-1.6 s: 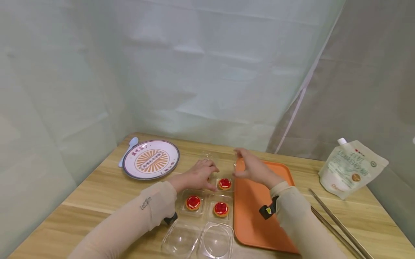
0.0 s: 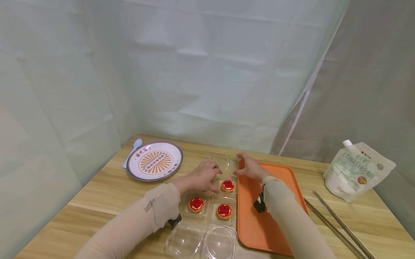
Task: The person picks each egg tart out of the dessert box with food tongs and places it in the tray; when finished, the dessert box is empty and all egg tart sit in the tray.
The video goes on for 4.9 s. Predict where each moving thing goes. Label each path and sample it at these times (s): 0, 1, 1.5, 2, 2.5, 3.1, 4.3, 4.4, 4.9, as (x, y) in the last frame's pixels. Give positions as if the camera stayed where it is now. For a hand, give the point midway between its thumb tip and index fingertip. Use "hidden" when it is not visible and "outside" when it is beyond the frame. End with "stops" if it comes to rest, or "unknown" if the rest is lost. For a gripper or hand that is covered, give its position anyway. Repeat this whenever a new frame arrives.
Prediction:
left hand: (214, 184) (213, 182) (212, 182) (205, 186) (204, 195) (205, 203) (208, 208) stops
right hand: (228, 164) (230, 163) (231, 162) (234, 166) (245, 174) (271, 197) (321, 215) (323, 217) (332, 228)

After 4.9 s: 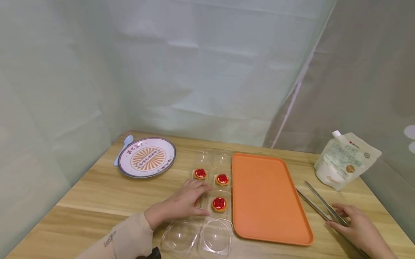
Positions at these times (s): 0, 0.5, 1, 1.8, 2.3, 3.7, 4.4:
metal food tongs: (331, 216) (332, 218) (331, 216) (336, 199) (330, 195) (270, 205) (262, 204)
right hand: (323, 215) (326, 220) (328, 221) (339, 209) (335, 206) (272, 207) (259, 207)

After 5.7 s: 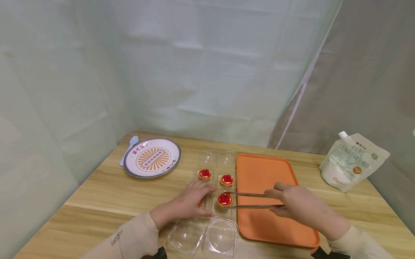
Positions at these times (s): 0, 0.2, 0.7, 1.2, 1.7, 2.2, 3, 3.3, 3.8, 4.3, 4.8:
metal food tongs: (264, 201) (265, 199) (278, 195) (289, 196) (300, 202) (305, 212) (306, 212) (302, 208) (288, 197) (266, 197) (245, 197)
red-topped egg tart: (224, 199) (228, 196) (239, 189) (251, 188) (263, 192) (269, 200) (268, 204) stops
left hand: (208, 202) (208, 202) (208, 202) (208, 203) (208, 203) (208, 202) (208, 202) (208, 202) (199, 197) (186, 198) (184, 200)
right hand: (260, 205) (264, 202) (277, 199) (291, 201) (305, 208) (309, 218) (312, 221) (307, 215) (294, 206) (270, 203) (247, 201)

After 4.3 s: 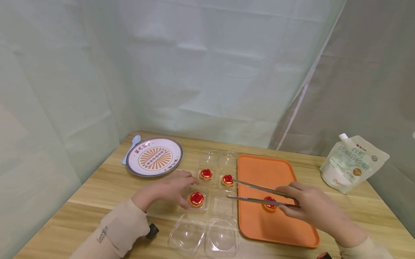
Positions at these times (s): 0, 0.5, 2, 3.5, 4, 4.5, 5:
metal food tongs: (267, 196) (246, 197) (230, 197) (260, 191) (273, 193) (283, 205) (284, 211)
red-topped egg tart: (196, 199) (196, 199) (196, 199) (225, 186) (239, 188) (250, 197) (251, 203)
right hand: (271, 202) (248, 201) (229, 199) (259, 195) (276, 199) (285, 211) (287, 217)

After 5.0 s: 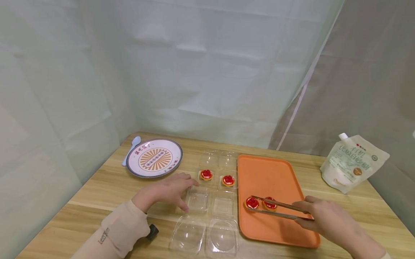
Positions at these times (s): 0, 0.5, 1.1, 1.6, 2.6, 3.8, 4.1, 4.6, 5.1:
metal food tongs: (285, 211) (285, 207) (277, 192) (270, 184) (258, 181) (259, 180) (264, 179) (274, 180) (285, 186)
red-topped egg tart: (228, 181) (228, 181) (228, 181) (228, 181) (229, 180) (231, 177) (236, 175) (245, 174) (256, 178)
left hand: (187, 199) (187, 194) (199, 178) (210, 173) (216, 178) stops
right hand: (287, 217) (291, 214) (281, 198) (271, 188) (258, 184) (259, 184) (264, 183) (276, 185) (285, 190)

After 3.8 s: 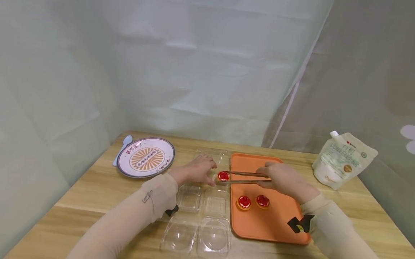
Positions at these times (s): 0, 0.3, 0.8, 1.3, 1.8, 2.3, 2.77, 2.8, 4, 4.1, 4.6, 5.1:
metal food tongs: (252, 178) (256, 178) (266, 178) (276, 184) (282, 189) (286, 193) (288, 191) (287, 191) (254, 171) (248, 170) (232, 171) (224, 171)
red-topped egg tart: (223, 176) (228, 174) (237, 173) (248, 177) (253, 182) (257, 186) stops
left hand: (209, 177) (209, 177) (209, 177) (209, 177) (209, 177) (209, 177) (207, 174) (207, 173) (187, 170) stops
right hand: (251, 183) (256, 182) (268, 183) (277, 189) (284, 194) (287, 199) (291, 199) (291, 198) (256, 176) (251, 175) (232, 175) (225, 176)

